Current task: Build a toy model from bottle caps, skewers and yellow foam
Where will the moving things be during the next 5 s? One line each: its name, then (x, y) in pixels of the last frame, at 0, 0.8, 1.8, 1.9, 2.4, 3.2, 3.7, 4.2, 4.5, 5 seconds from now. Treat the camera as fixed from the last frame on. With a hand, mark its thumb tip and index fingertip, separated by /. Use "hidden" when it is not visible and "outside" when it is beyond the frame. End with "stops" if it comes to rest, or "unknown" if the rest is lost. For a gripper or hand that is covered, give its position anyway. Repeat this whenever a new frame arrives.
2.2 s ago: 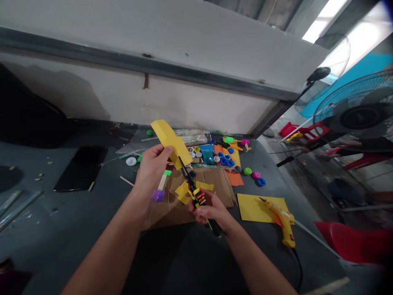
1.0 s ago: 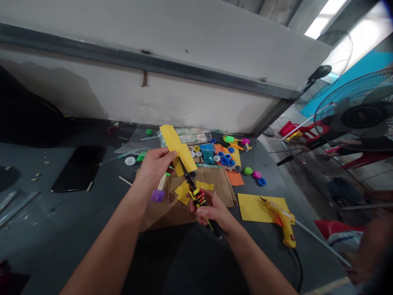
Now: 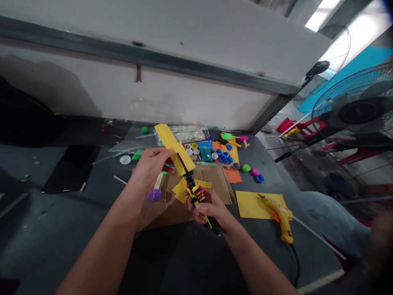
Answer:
black and yellow scissors: (195, 193) (195, 191) (199, 186) (206, 178) (204, 168) (209, 165) stops
large notched yellow foam piece: (174, 148) (172, 143) (180, 147) (187, 153) stops
narrow yellow foam strip: hidden hidden (173, 164) (172, 160) (178, 160) (212, 200) (204, 204) (202, 188) (195, 183) (193, 186)
stick model with purple and green caps: (158, 184) (158, 184) (158, 184) (158, 184) (158, 184) (158, 184) (158, 184) (158, 184) (161, 182) (190, 181)
left hand: (177, 152)/(178, 155) (179, 157)/(177, 159) (174, 156)/(175, 152) (170, 153)/(171, 148) (178, 155)/(175, 155) (197, 202)/(195, 199) (195, 204)/(197, 199) (176, 201)/(169, 186) (160, 195)/(155, 190) (179, 187)/(180, 172)
right hand: (196, 208)/(188, 194) (194, 207)/(188, 196) (199, 195)/(192, 188) (200, 187)/(197, 181) (204, 166)/(208, 158) (220, 197)/(218, 199) (211, 201)/(209, 201) (209, 191)/(208, 192) (205, 185)/(203, 185) (201, 189)/(200, 190)

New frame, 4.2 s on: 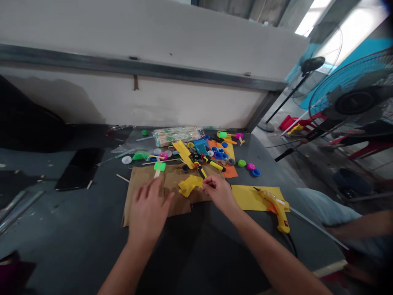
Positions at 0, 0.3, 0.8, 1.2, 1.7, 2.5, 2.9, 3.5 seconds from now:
narrow yellow foam strip: (196, 181) (189, 177) (187, 180) (187, 182) (186, 182) (180, 187) (179, 190) (181, 191)
stick model with purple and green caps: (157, 174) (158, 177) (185, 175) (185, 176) (186, 176) (181, 172) (182, 177) (183, 177)
small wide yellow foam scrap: (187, 187) (187, 187) (187, 187) (187, 187) (187, 187) (194, 175) (187, 169) (187, 169)
left hand: (171, 193)/(164, 180) (156, 188)/(153, 184) (175, 181)/(175, 168) (177, 187)/(178, 179) (174, 186)/(177, 187) (169, 183)/(171, 185) (171, 186)/(173, 189) (173, 188)/(174, 191)
right hand: (203, 184)/(202, 185) (198, 178)/(196, 178) (195, 183)/(194, 183) (196, 182)/(195, 183) (200, 190)/(196, 185) (200, 168)/(197, 168) (229, 174)/(229, 166) (273, 212)/(280, 219)

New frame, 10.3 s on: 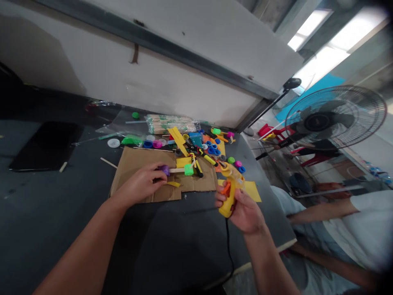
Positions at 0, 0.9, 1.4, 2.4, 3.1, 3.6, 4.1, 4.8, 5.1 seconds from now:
narrow yellow foam strip: (173, 184) (173, 184) (175, 180) (177, 167) stops
yellow hot glue gun: (232, 182) (246, 193) stops
left hand: (165, 180)/(166, 182) (166, 181)/(166, 183) (167, 177)/(167, 180) (169, 175)/(168, 163) (170, 174)/(171, 171) (170, 175)/(173, 171) stops
right hand: (237, 189)/(226, 183) (246, 194)/(253, 193) (180, 178)/(179, 174) (181, 165)/(178, 165) (179, 167)/(176, 167) (179, 167)/(176, 167) (179, 168)/(175, 165) (178, 168)/(178, 164) (179, 170)/(179, 166)

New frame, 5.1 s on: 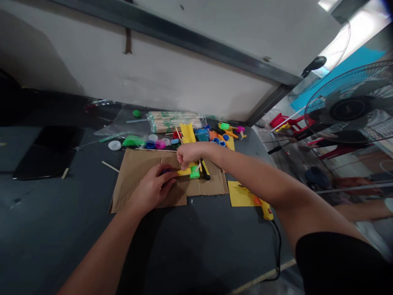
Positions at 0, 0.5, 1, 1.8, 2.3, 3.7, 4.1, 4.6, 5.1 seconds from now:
left hand: (174, 179)/(180, 174) (174, 179)/(180, 174) (174, 179)/(179, 173) (172, 179)/(171, 165) (172, 179)/(172, 165) (173, 179)/(178, 170) (172, 178)/(171, 160) stops
right hand: (184, 173)/(184, 168) (185, 175)/(186, 167) (184, 174)/(186, 168) (178, 176)/(179, 169) (181, 174)/(180, 168) (187, 159)/(185, 153) (188, 200)/(188, 175) (181, 197)/(179, 174) (188, 195)/(187, 171)

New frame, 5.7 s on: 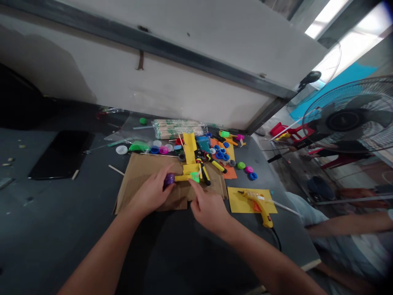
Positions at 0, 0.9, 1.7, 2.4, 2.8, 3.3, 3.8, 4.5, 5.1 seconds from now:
large notched yellow foam piece: (190, 147) (190, 147) (203, 139) (196, 188) (201, 190) (211, 195) (215, 198) (204, 194) (196, 199)
narrow yellow foam strip: (182, 178) (172, 173) stops
stick model with purple and green caps: (182, 178) (172, 174) stops
left hand: (171, 181)/(174, 165) (180, 187)/(179, 190) (180, 188)/(185, 185) (191, 188)/(186, 194) (197, 193)/(193, 195) (201, 196)/(192, 203) (206, 207)/(201, 210) (195, 196)/(190, 203) (188, 194)/(188, 192)
right hand: (195, 200)/(190, 179) (224, 166)/(223, 171) (210, 140)/(208, 142) (205, 188)/(208, 186) (202, 185)/(201, 181) (200, 216)/(201, 189) (206, 203)/(207, 198) (204, 206)/(200, 203) (202, 198)/(202, 198)

